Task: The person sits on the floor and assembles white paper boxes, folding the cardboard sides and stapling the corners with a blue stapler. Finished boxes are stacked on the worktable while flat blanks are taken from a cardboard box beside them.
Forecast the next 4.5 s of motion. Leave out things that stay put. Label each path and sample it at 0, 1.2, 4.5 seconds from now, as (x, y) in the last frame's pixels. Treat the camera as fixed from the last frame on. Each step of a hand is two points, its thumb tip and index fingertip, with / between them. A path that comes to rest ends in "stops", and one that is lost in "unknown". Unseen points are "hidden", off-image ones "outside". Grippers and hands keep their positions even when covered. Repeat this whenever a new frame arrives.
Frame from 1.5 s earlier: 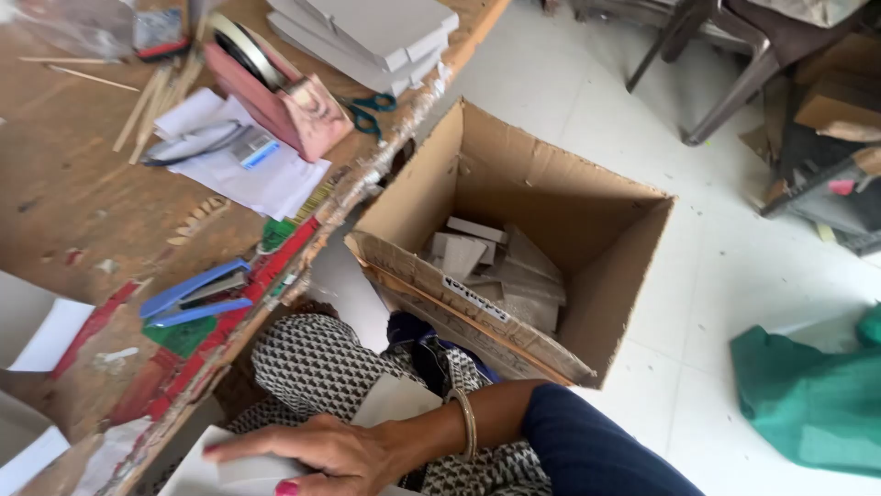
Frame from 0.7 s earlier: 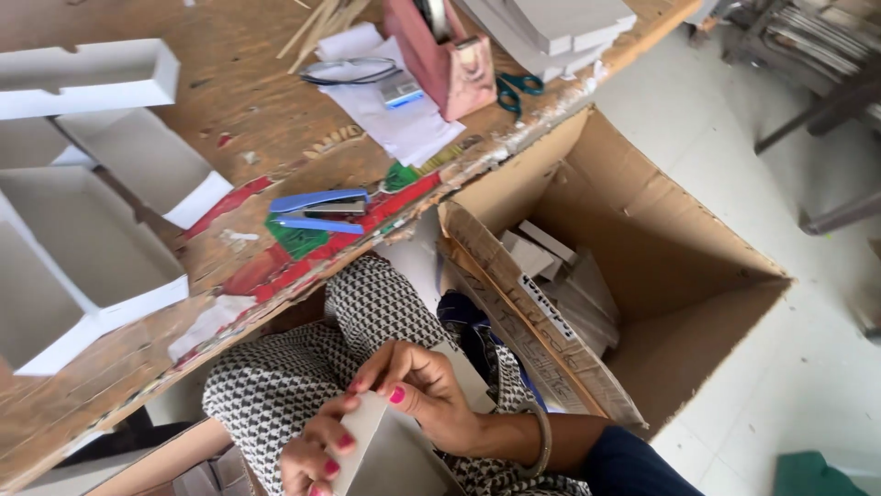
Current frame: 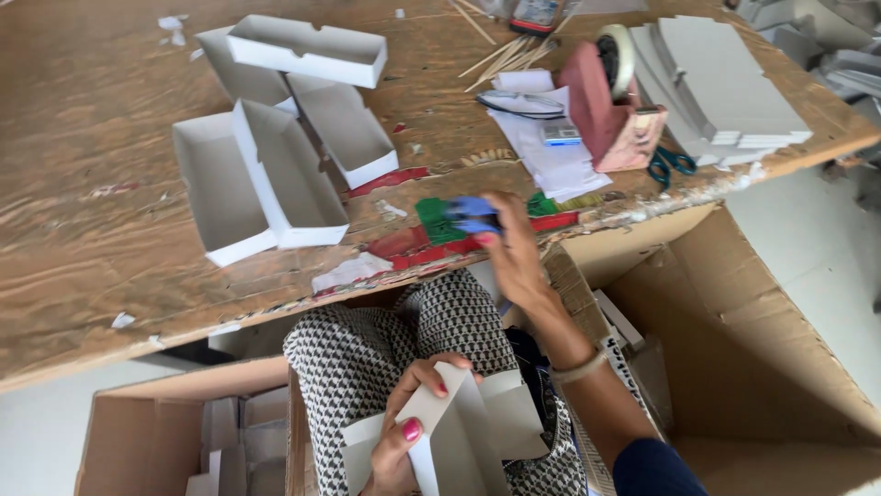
blue stapler: (472, 215) (545, 418) (528, 320)
white paper box: (454, 438) (468, 441) (488, 400)
left hand: (413, 418)/(439, 392) (426, 428)/(463, 359) (447, 399)/(467, 376)
right hand: (491, 236)/(489, 198) (483, 422)/(508, 386) (544, 378)/(558, 336)

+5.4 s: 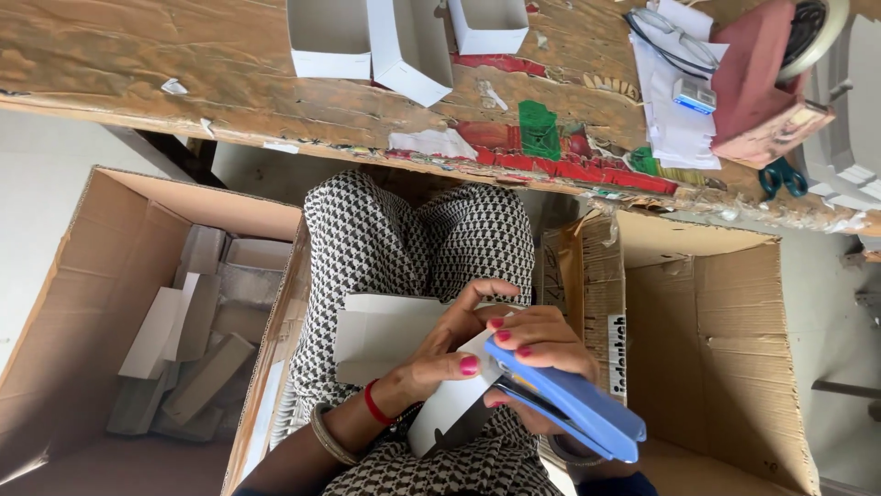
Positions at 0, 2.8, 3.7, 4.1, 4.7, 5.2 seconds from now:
blue stapler: (567, 400) (579, 122) stops
white paper box: (461, 397) outside stops
white paper box: (388, 338) (388, 338) (448, 327) (447, 350) (445, 262) (477, 327)
left hand: (471, 366)/(513, 303) (576, 450)/(588, 450) (423, 352)/(426, 333) (436, 358)/(442, 352) (470, 303)/(442, 230) (442, 350)/(451, 328)
right hand: (486, 402)/(529, 357) (423, 455)/(442, 427) (480, 349)/(475, 328) (488, 298)/(469, 323) (473, 331)/(481, 276) (547, 345)/(505, 344)

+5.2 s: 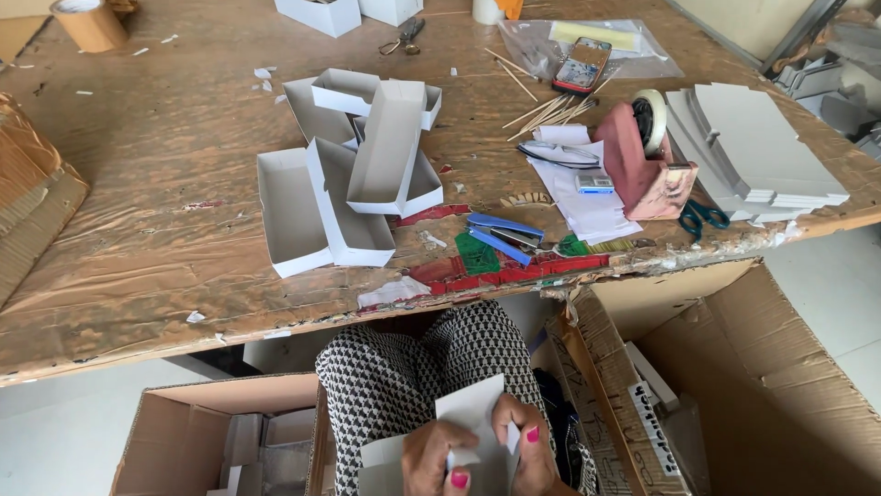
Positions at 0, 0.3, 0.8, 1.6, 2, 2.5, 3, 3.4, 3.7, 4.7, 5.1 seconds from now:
blue stapler: (504, 237) (504, 237) (504, 237) (559, 434) (527, 463) (550, 432) (477, 246) (481, 246) (481, 246) (481, 246) (548, 254)
white paper box: (478, 430) (496, 448) (475, 449) (453, 469) (446, 493) (463, 472) (410, 383) (459, 381) (482, 426) (474, 460) (466, 468)
left hand: (458, 465)/(464, 440) (490, 474)/(472, 462) (435, 444)/(468, 430) (451, 441)/(479, 414) (446, 448)/(489, 405) (445, 448)/(480, 394) (333, 470)/(285, 400) (455, 426)/(419, 363) (464, 436)/(444, 373) (438, 457)/(471, 439) (432, 447)/(462, 424)
right hand: (535, 426)/(506, 438) (547, 411)/(525, 417) (495, 331)/(496, 315) (513, 458)/(527, 380) (468, 489)/(480, 435) (497, 444)/(512, 402) (493, 268)/(485, 230) (475, 398)/(479, 343) (509, 415)/(485, 381) (494, 308)/(498, 276) (550, 266)/(530, 236)

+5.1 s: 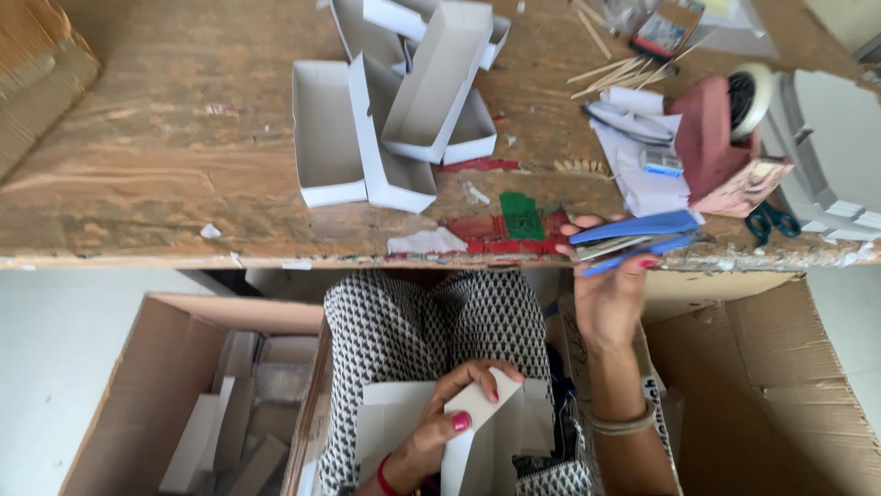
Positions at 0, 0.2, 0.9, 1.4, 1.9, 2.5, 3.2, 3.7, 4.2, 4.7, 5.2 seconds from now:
blue stapler: (633, 241) (611, 325) (554, 460) (584, 430) (553, 200) (566, 198) (566, 198) (566, 198) (566, 198) (566, 198) (561, 193)
white paper box: (479, 434) (481, 452) (484, 481) (488, 460) (421, 175) (363, 29) stops
white paper box: (396, 420) (396, 420) (396, 420) (396, 420) (396, 420) (470, 433) (496, 428) (495, 313) (535, 384) (544, 421) (528, 414)
left hand: (461, 414)/(491, 395) (464, 411)/(494, 395) (478, 432)/(522, 397) (472, 422)/(510, 370) (423, 275)/(352, 217) (451, 420)/(452, 394) (462, 408)/(466, 405) (492, 379)/(466, 324) unknown
right hand: (627, 254)/(608, 215) (600, 354)/(599, 301) (488, 470)/(512, 424) (521, 425)/(547, 391) (568, 232)/(584, 178) (482, 424)/(477, 398) (517, 365)/(499, 399) (521, 376)/(530, 316) (562, 404)/(523, 386) (578, 376)/(558, 375) (559, 218)/(590, 169)

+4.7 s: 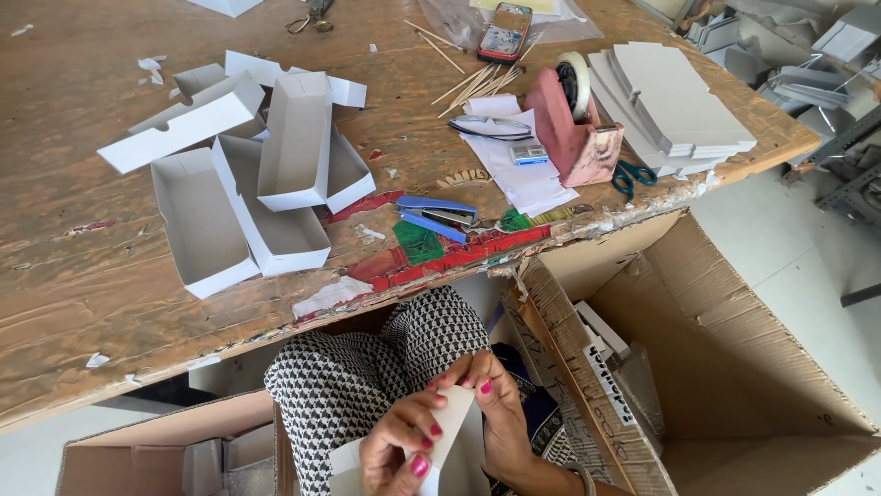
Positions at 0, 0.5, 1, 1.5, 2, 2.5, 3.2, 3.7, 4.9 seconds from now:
blue stapler: (436, 218) (434, 213) (510, 334) (472, 445) (504, 400) (471, 225) (430, 221) (430, 221) (499, 449)
white paper box: (452, 444) (425, 448) (387, 447) (393, 472) (415, 463) (327, 346) (433, 426) (451, 468) (420, 471)
left hand: (424, 457)/(422, 451) (392, 447)/(425, 419) (393, 441)/(424, 402) (395, 447)/(434, 374) (409, 447)/(439, 398) (307, 470)/(214, 418) (422, 435)/(411, 381) (434, 470)/(435, 456) (409, 444)/(440, 410)
right hand: (483, 383)/(470, 388) (440, 236)/(450, 185) (481, 378)/(486, 311) (420, 484)/(423, 421) (457, 428)/(459, 379) (436, 279)/(438, 217) (479, 413)/(450, 395) (491, 387)/(480, 403) (452, 475)/(466, 414)

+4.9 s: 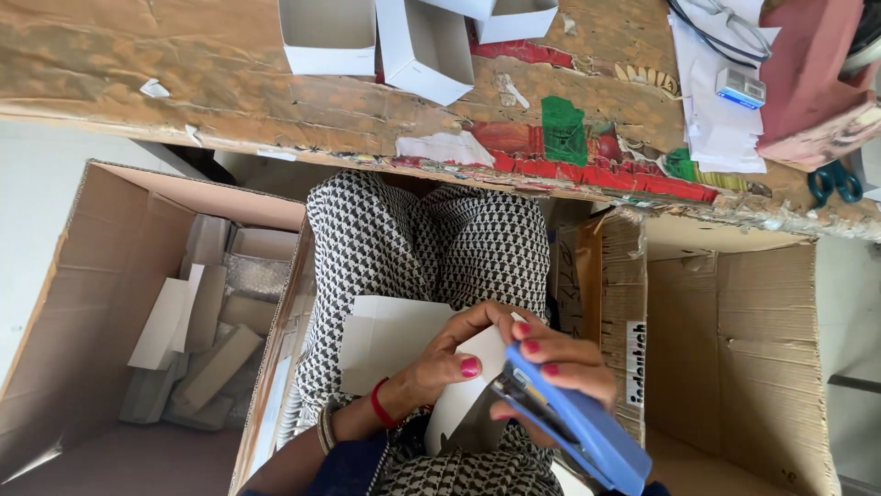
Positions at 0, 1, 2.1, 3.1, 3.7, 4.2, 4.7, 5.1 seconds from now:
blue stapler: (575, 422) (586, 312) (628, 132) stops
white paper box: (468, 393) (467, 394) outside stops
white paper box: (388, 342) (388, 342) (444, 370) (446, 365) (567, 299) (517, 391) (516, 426) (490, 418)
left hand: (472, 365)/(506, 342) (490, 376)/(510, 332) (413, 360)/(433, 337) (443, 361)/(452, 354) (514, 356)/(505, 287) (512, 384)/(518, 304) (503, 410)/(491, 375) (463, 383)/(503, 366)
right hand: (499, 413)/(552, 370) (543, 333)/(554, 278) (476, 366)/(463, 340) (506, 344)/(495, 343) (521, 315)/(532, 260) (595, 352)/(562, 297) (607, 364)/(566, 362) (554, 317)/(562, 316)

